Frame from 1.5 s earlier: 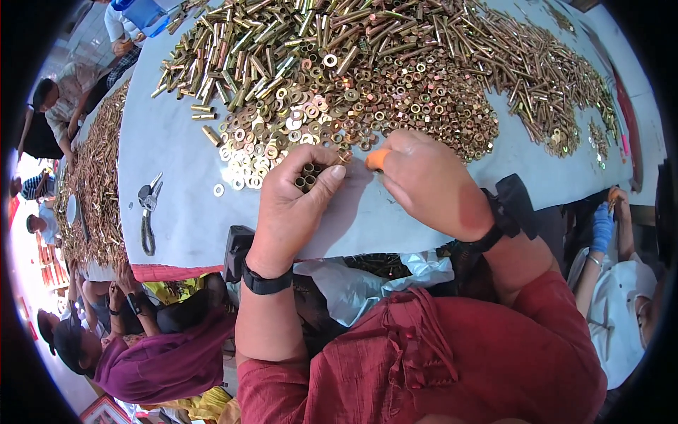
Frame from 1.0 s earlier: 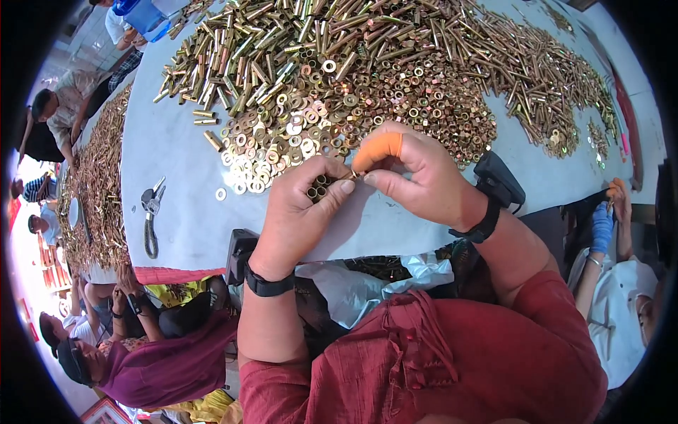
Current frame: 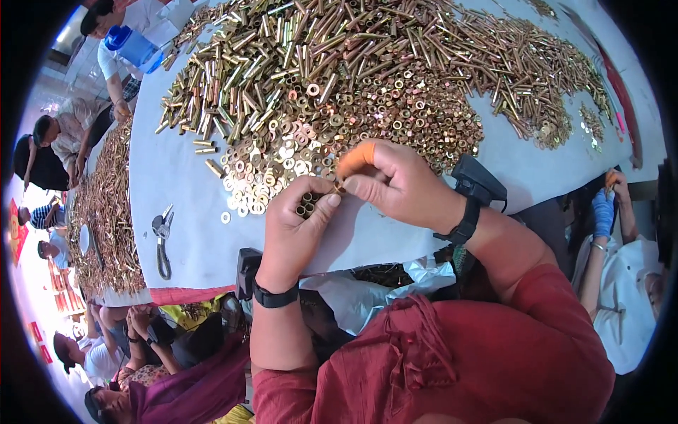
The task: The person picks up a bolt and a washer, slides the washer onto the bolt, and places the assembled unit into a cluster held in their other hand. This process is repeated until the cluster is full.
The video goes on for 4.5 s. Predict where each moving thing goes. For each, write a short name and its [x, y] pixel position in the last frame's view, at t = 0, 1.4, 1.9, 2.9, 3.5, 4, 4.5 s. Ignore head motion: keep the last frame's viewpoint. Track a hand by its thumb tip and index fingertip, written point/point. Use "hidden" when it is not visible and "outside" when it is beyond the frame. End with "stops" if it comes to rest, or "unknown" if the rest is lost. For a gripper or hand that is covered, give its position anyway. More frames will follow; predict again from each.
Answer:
bunch of brass sleeves: [307, 205] [282, 212] [291, 221] hidden [301, 191] [295, 174] [286, 178]
brass anchor bolt with nut: [338, 185] hidden [316, 218] [390, 298] hidden hidden hidden
brass bolt: hidden hidden hidden hidden [349, 119] [350, 165] [332, 177]
left hand: [337, 199]/[331, 196] [311, 203]/[303, 205] [326, 214]/[312, 213] [383, 301]/[389, 293] [274, 172]/[309, 144] [306, 171]/[300, 137] [291, 170]/[283, 140]
right hand: [347, 182]/[349, 172] [332, 205]/[338, 188] [464, 107]/[470, 95] [402, 82]/[394, 76] [375, 121]/[355, 109] [371, 172]/[348, 153] [358, 179]/[337, 167]

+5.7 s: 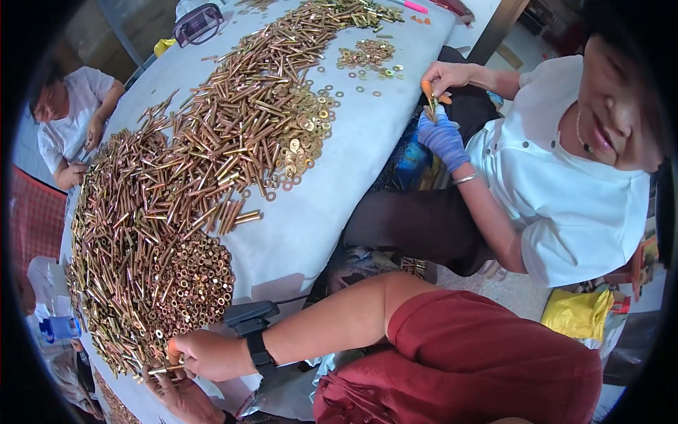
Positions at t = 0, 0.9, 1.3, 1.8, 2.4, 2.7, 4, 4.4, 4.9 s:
bunch of brass sleeves: hidden hidden hidden hidden hidden hidden [176, 384] [178, 387] [189, 377]
brass bolt: [166, 369] hidden hidden hidden hidden hidden [172, 365] [174, 368] [187, 360]
left hand: [154, 373]/[144, 360] [173, 361]/[169, 349] [178, 358]/[176, 350] [182, 355]/[187, 348] [183, 359]/[187, 356] [167, 340]/[169, 339] [176, 370]/[176, 365] [180, 373]/[180, 371] [193, 366]/[189, 362]
right hand: [190, 361]/[177, 361] [202, 371]/[170, 350] [205, 372]/[169, 345] [211, 367]/[170, 345] [206, 358]/[183, 340] [196, 314]/[181, 301] [195, 344]/[188, 339] [195, 351]/[188, 346] [175, 339]/[173, 328]

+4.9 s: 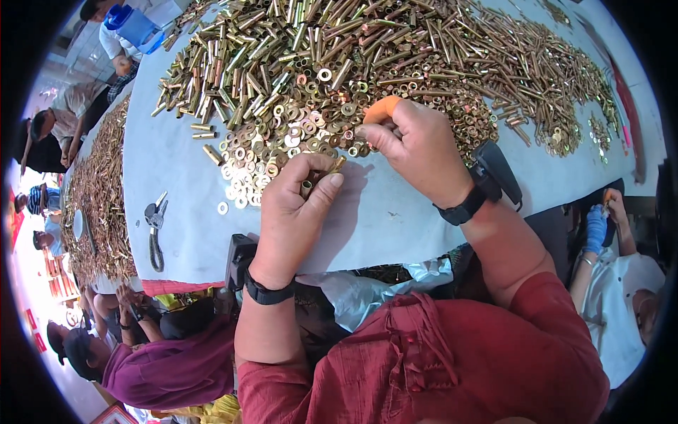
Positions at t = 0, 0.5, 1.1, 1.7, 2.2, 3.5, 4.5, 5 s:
bunch of brass sleeves: [308, 185] [311, 186] [295, 181] [299, 183] [306, 190] [312, 189] [315, 184] [317, 181]
brass bolt: [336, 165] [341, 169] [323, 160] [331, 163] [335, 172] [345, 173] hidden hidden
brass washer: hidden [347, 165] [327, 156] [333, 161] [338, 170] hidden hidden hidden
left hand: [337, 179]/[333, 171] [342, 179]/[338, 171] [325, 174]/[322, 166] [329, 176]/[325, 169] [332, 183]/[326, 174] [339, 184]/[333, 179] [378, 253]/[385, 241] [336, 180]/[337, 148]
right hand: [364, 133]/[373, 123] [349, 155]/[337, 152] [376, 171]/[379, 157] [366, 168]/[363, 151] [351, 162]/[338, 157] [359, 154]/[356, 160] [434, 95]/[433, 82] [401, 114]/[394, 108]

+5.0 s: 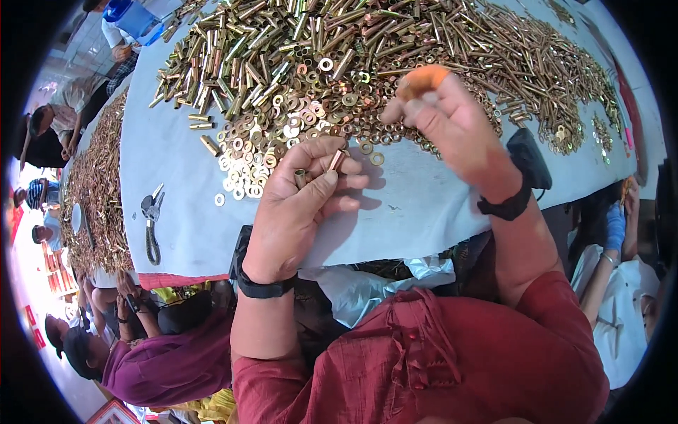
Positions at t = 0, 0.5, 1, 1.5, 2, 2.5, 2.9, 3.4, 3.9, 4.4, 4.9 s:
bunch of brass sleeves: [316, 173] [305, 175] [290, 168] [293, 174] [285, 180] [306, 184] [299, 177] [301, 180] [306, 182] [319, 185] [322, 185]
brass bolt: hidden [367, 149] [356, 152] [326, 166] [316, 156] [335, 165] [334, 164] [332, 162] [337, 165] [346, 174] [349, 174]
left hand: [335, 172]/[337, 139] [323, 166]/[325, 140] [293, 151]/[305, 145] [301, 153]/[309, 157] [312, 167]/[317, 162] [333, 175]/[331, 169] [327, 170]/[325, 165] [329, 174]/[325, 172] [334, 177]/[331, 171] [345, 184]/[339, 179] [349, 184]/[342, 179]
right hand: [403, 105]/[395, 99] [374, 153]/[361, 115] [377, 161]/[376, 137] [343, 182]/[357, 163] [342, 161]/[338, 146] [351, 165]/[344, 147] [382, 147]/[381, 132] [397, 149]/[397, 137] [392, 149]/[391, 133] [366, 175]/[358, 160] [357, 167]/[362, 154]

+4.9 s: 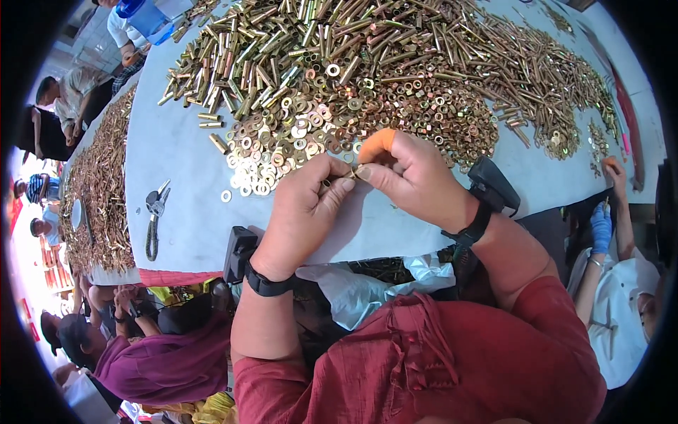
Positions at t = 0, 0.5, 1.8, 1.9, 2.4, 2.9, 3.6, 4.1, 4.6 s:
bunch of brass sleeves: [325, 184] [321, 180] [335, 211] [352, 237] [306, 182] [311, 177] [318, 171] [321, 178] [324, 185]
brass bolt: [351, 175] [347, 167] [365, 199] [381, 260] hidden hidden hidden hidden hidden
brass bolt: hidden hidden hidden hidden [387, 92] [351, 161] [337, 171] [320, 164] [348, 174]
brass hex nut: [357, 170] [353, 163] [371, 196] hidden hidden hidden hidden hidden hidden
left hand: [351, 184]/[345, 179] [345, 177]/[340, 174] [358, 211]/[357, 208] [375, 234]/[380, 228] [320, 182]/[320, 139] [330, 184]/[332, 165] [325, 163]/[337, 152] [314, 157]/[326, 152] [350, 183]/[348, 181]
right hand: [360, 167]/[364, 156] [369, 146]/[364, 159] [393, 124]/[386, 107] [414, 92]/[408, 77] [406, 97]/[403, 87] [373, 166]/[370, 149] [354, 196]/[338, 133] [381, 166]/[384, 156] [366, 176]/[368, 160]

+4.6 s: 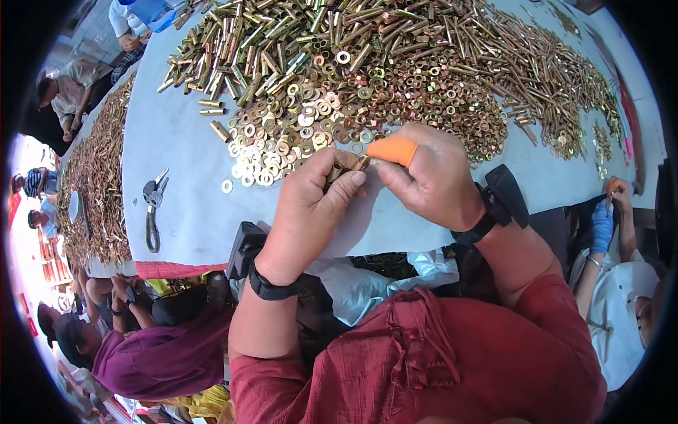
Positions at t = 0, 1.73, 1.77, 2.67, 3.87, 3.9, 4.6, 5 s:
bunch of brass sleeves: [333, 176] hidden hidden hidden [339, 155] [337, 154] [342, 162] [328, 155]
brass bolt: [358, 165] [371, 155] [370, 155] [357, 164] hidden hidden hidden hidden
brass bolt: hidden hidden hidden hidden hidden hidden [382, 127] [379, 142]
left hand: [360, 175]/[358, 173] [364, 166]/[354, 157] [365, 167]/[353, 158] [352, 172]/[350, 165] [343, 163]/[353, 135] [341, 162]/[349, 133] [339, 158]/[343, 153] [320, 150]/[331, 153]
right hand: [377, 168]/[380, 151] [391, 154]/[384, 142] [391, 155]/[383, 142] [366, 158]/[367, 150] [457, 73]/[453, 61] [457, 73]/[453, 61] [386, 121]/[367, 105] [393, 141]/[373, 120]

